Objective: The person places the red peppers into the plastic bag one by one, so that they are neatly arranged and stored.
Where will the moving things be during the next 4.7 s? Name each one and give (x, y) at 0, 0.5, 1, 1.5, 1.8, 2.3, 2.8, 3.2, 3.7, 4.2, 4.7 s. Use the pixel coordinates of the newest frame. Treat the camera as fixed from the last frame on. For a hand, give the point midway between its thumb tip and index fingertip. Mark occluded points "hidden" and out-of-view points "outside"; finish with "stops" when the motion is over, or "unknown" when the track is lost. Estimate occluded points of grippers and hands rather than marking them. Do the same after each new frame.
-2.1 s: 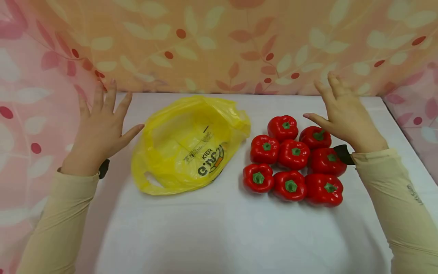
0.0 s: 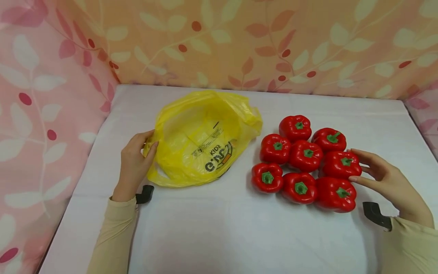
red bell pepper: (342, 164) (341, 164) (345, 164) (354, 160) (355, 150) (280, 144) (228, 147) (199, 139) (190, 129) (187, 131) (184, 128)
left hand: (153, 138) (160, 130) (160, 131) (159, 131) (159, 131) stops
right hand: (351, 164) (352, 164) (358, 163) (371, 159) (378, 148) (295, 145) (238, 147) (206, 137) (193, 125) (190, 131) (188, 128)

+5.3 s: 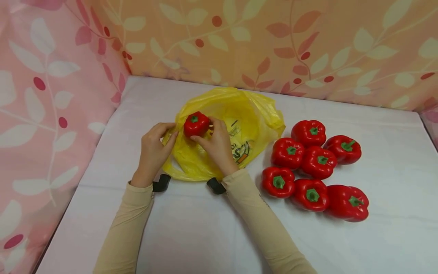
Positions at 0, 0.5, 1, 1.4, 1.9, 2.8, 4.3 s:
red bell pepper: (348, 202) (348, 202) (348, 202) (348, 202) (348, 202) (348, 202) (365, 189)
right hand: (199, 126) (210, 128) (245, 147) (291, 153) (343, 164) (370, 194) (371, 194)

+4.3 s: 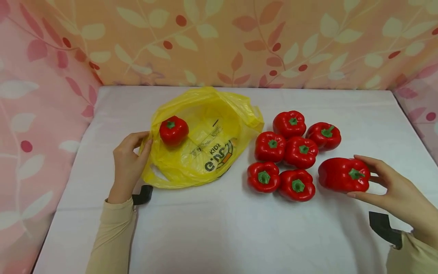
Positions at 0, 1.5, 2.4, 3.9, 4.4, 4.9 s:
red bell pepper: (344, 175) (279, 142) (221, 149) (185, 152) (184, 150) (181, 151)
right hand: (354, 177) (292, 142) (229, 150) (189, 149) stops

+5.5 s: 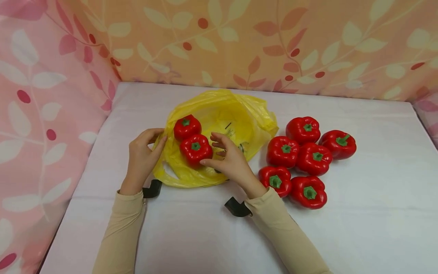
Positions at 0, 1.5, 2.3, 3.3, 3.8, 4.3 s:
right hand: (204, 146) (244, 155) (316, 167) (318, 187) (310, 193) (309, 192)

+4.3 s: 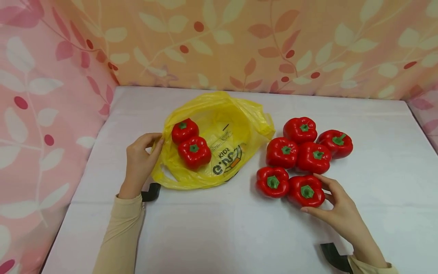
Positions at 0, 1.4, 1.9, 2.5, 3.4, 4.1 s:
red bell pepper: (306, 191) (269, 159) (228, 144) (220, 129) (215, 124) (211, 120)
right hand: (308, 192) (276, 159) (233, 143) (222, 126) (216, 121) (213, 117)

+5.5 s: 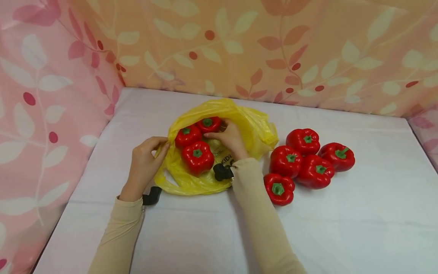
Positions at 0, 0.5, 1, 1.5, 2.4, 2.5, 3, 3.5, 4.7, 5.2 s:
right hand: (209, 126) (207, 124) (213, 124) (217, 126) (266, 149) (273, 148) (301, 149) (299, 153) (296, 155) (298, 149)

